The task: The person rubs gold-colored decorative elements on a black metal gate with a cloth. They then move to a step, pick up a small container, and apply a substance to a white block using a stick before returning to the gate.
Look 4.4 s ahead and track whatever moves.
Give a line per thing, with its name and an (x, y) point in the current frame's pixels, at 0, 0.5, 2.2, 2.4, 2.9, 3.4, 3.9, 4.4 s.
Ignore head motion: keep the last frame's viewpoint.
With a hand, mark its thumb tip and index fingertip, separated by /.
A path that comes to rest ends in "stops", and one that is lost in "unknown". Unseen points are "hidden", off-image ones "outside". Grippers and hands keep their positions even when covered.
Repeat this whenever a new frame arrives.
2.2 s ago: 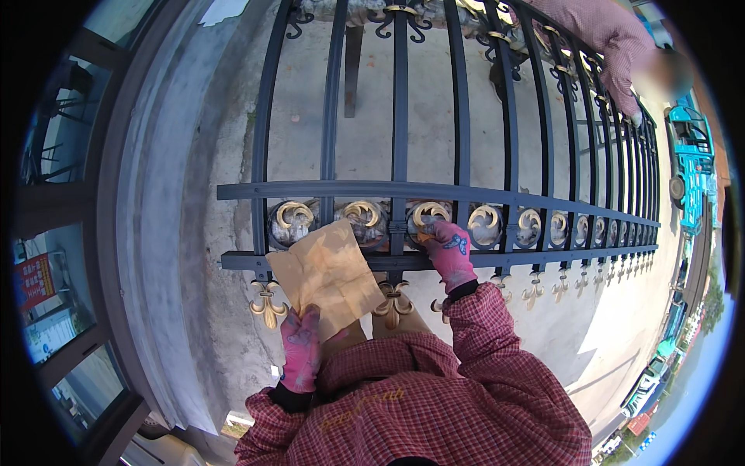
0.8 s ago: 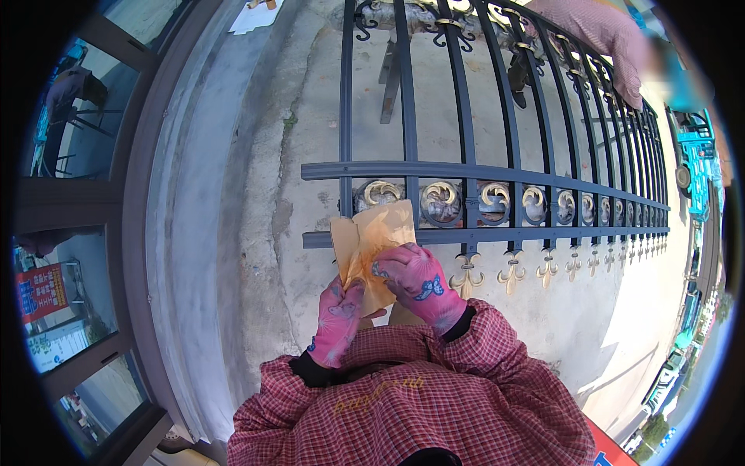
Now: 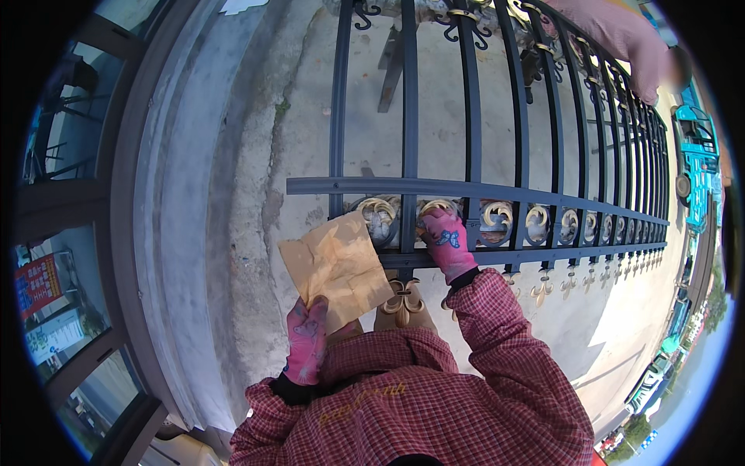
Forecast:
brown paper sheet: (335, 270) (326, 273) (314, 273) (317, 272) (323, 277) (297, 267) (263, 260) (249, 253)
small gold-stained cloth: (421, 230) (432, 217) (443, 222) (430, 232) (336, 280) (391, 227) (388, 205) (375, 225)
left hand: (320, 300)/(322, 285) (313, 305)/(310, 285) (300, 304)/(301, 285) (299, 301)/(303, 282) (311, 310)/(318, 292) (281, 298)/(284, 279) (245, 289)/(248, 271) (232, 283)/(236, 263)
right hand: (429, 230)/(425, 220) (436, 222)/(439, 210) (444, 230)/(448, 225) (429, 242)/(432, 227) (345, 299)/(336, 285) (392, 236)/(396, 223) (386, 213)/(389, 202) (377, 231)/(378, 218)

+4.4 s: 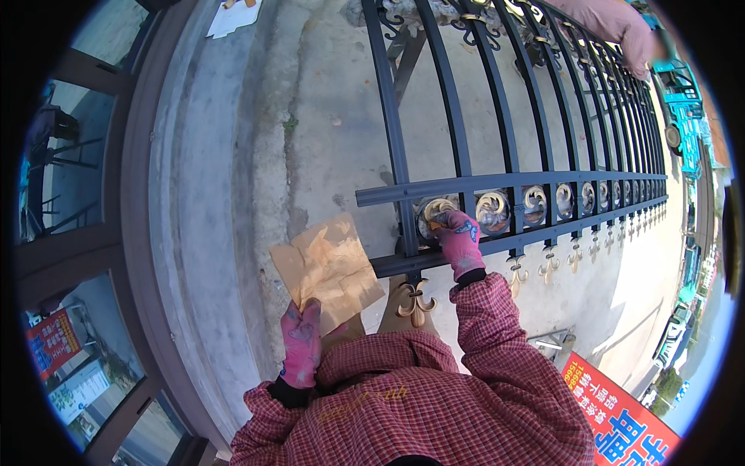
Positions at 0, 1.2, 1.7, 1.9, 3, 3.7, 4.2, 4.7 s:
brown paper sheet: (327, 271) (326, 273) (324, 278) (325, 277) (363, 276) (343, 289) (343, 289) (349, 283)
small gold-stained cloth: (435, 225) (455, 222) (458, 214) (437, 213) (393, 278) (477, 205) (473, 223) (490, 200)
left hand: (316, 305)/(313, 284) (312, 308)/(305, 286) (311, 310)/(308, 290) (310, 311)/(307, 291) (344, 308)/(345, 285) (328, 319)/(325, 302) (332, 319)/(331, 307) (335, 316)/(333, 299)
right hand: (438, 230)/(437, 218) (458, 224)/(461, 219) (455, 215)/(459, 209) (445, 218)/(447, 209) (395, 299)/(389, 286) (479, 213)/(482, 200) (474, 223)/(475, 211) (495, 205)/(496, 196)

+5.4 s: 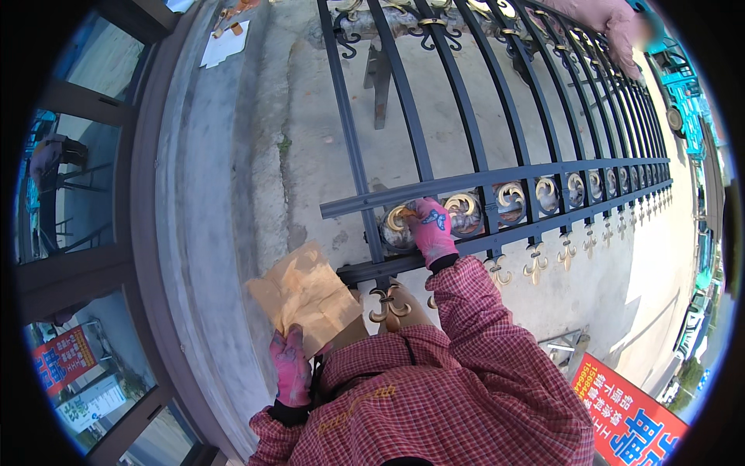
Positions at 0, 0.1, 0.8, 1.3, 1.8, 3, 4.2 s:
brown paper sheet: (304, 297) (298, 303) (360, 283) (383, 279) (390, 275) (480, 246) (608, 222)
small gold-stained cloth: (407, 213) (397, 229) (505, 192) (510, 197) (531, 182) (571, 183) (634, 233)
left hand: (290, 331)/(290, 318) (286, 333)/(288, 320) (352, 318)/(343, 302) (380, 314)/(366, 300) (392, 308)/(374, 295) (490, 280)/(465, 269) (605, 238)/(599, 225)
right hand: (404, 221)/(408, 212) (402, 232)/(405, 221) (509, 196)/(511, 189) (514, 203)/(516, 194) (532, 193)/(531, 183) (570, 184)/(572, 179) (636, 236)/(637, 227)

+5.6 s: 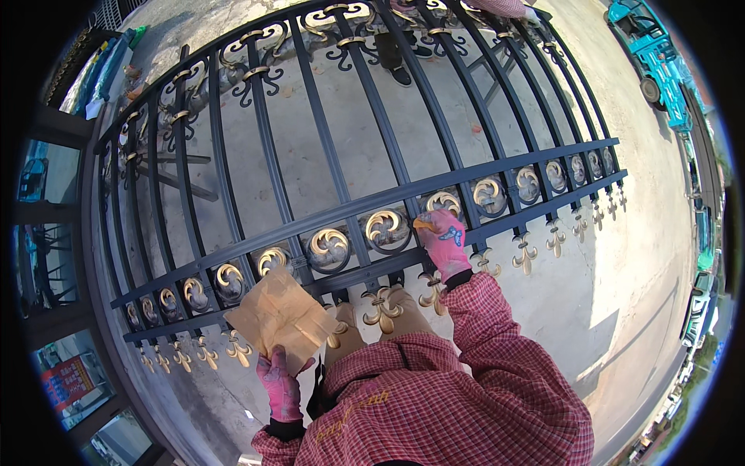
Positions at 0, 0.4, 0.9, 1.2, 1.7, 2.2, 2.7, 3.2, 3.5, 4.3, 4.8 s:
brown paper sheet: (282, 319) (303, 318) (316, 309) (324, 303) (340, 298) (445, 251) (494, 233) (466, 243) (457, 246) (509, 238) (525, 227)
small gold-stained cloth: (423, 225) (439, 212) (489, 204) (484, 195) (494, 204) (486, 246) (515, 235) (528, 192) (536, 193) (547, 187) (566, 173)
left hand: (278, 346)/(274, 334) (301, 348)/(294, 335) (316, 340)/(305, 328) (324, 334)/(311, 321) (337, 332)/(324, 318) (434, 280)/(429, 264) (493, 264)/(484, 250) (471, 273)/(455, 262) (460, 271)/(448, 264) (519, 261)/(503, 255) (536, 248)/(519, 242)
right hand: (424, 228)/(427, 219) (446, 216)/(448, 206) (485, 207)/(488, 199) (483, 198)/(483, 188) (494, 208)/(496, 201) (484, 254)/(486, 239) (520, 242)/(520, 228) (529, 193)/(532, 189) (539, 193)/(540, 189) (551, 187)/(551, 180) (569, 174)/(568, 168)

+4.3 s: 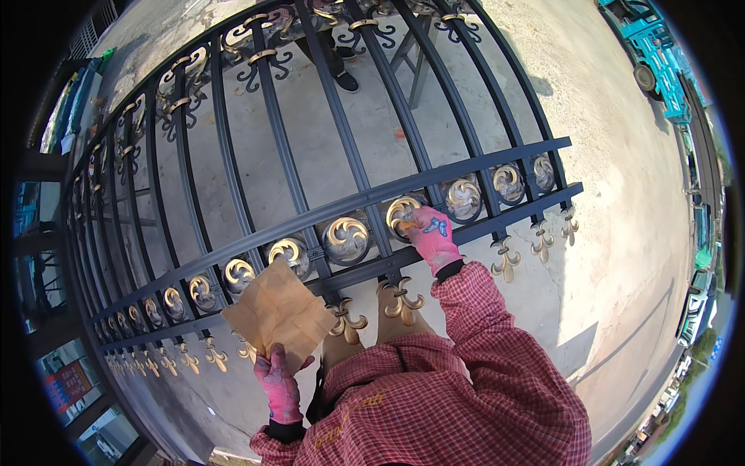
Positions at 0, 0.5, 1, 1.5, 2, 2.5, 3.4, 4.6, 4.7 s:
brown paper sheet: (279, 316) (302, 304) (318, 294) (355, 261) (398, 246) (421, 262) (407, 266) (442, 249) (468, 248)
small gold-stained cloth: (405, 226) (455, 198) (450, 203) (476, 217) (415, 264) (510, 176) (546, 167) (556, 193) (544, 228)
left hand: (277, 345)/(273, 332) (298, 336)/(291, 321) (312, 326)/(304, 312) (340, 298)/(339, 283) (389, 290)/(387, 276) (418, 292)/(406, 279) (408, 296)/(396, 287) (439, 284)/(426, 269) (462, 274)/(454, 261)
right hand: (412, 227)/(413, 215) (459, 199)/(460, 190) (458, 208)/(457, 198) (472, 224)/(474, 210) (425, 276)/(419, 264) (510, 180)/(511, 171) (542, 170)/(544, 165) (556, 198)/(558, 189) (548, 236)/(550, 222)

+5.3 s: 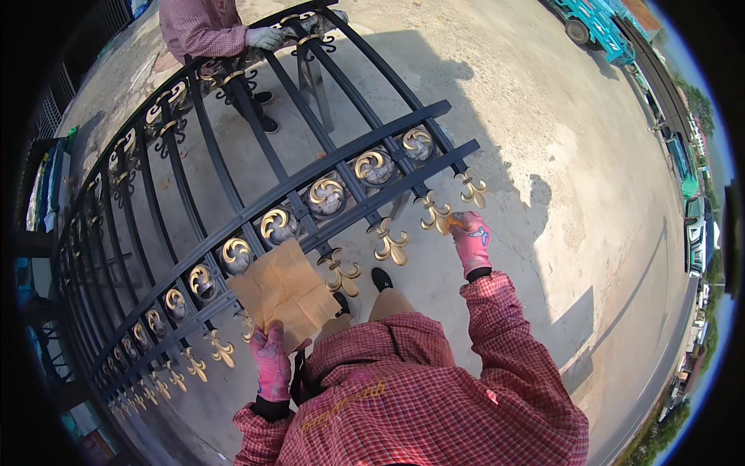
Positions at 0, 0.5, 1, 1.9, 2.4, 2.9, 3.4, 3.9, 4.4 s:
brown paper sheet: (283, 296) (299, 304) (291, 312) (269, 229) (281, 217) (292, 206) (303, 196) (278, 243) (299, 361)
small gold-stained cloth: (453, 221) (427, 224) (468, 198) (460, 261) (413, 292) (427, 292) (469, 276) (489, 208) (440, 217)
left hand: (276, 323)/(271, 309) (295, 333)/(287, 320) (292, 340)/(282, 330) (260, 253)/(264, 247) (281, 207)/(285, 212) (302, 224)/(303, 229) (296, 214)/(296, 206) (268, 271)/(272, 263) (308, 388)/(308, 380)
right hand: (449, 227)/(449, 217) (432, 223)/(428, 217) (466, 202)/(468, 198) (460, 263)/(462, 256) (416, 295)/(416, 291) (432, 296)/(429, 291) (470, 282)/(474, 273) (488, 211)/(488, 204) (441, 222)/(441, 214)

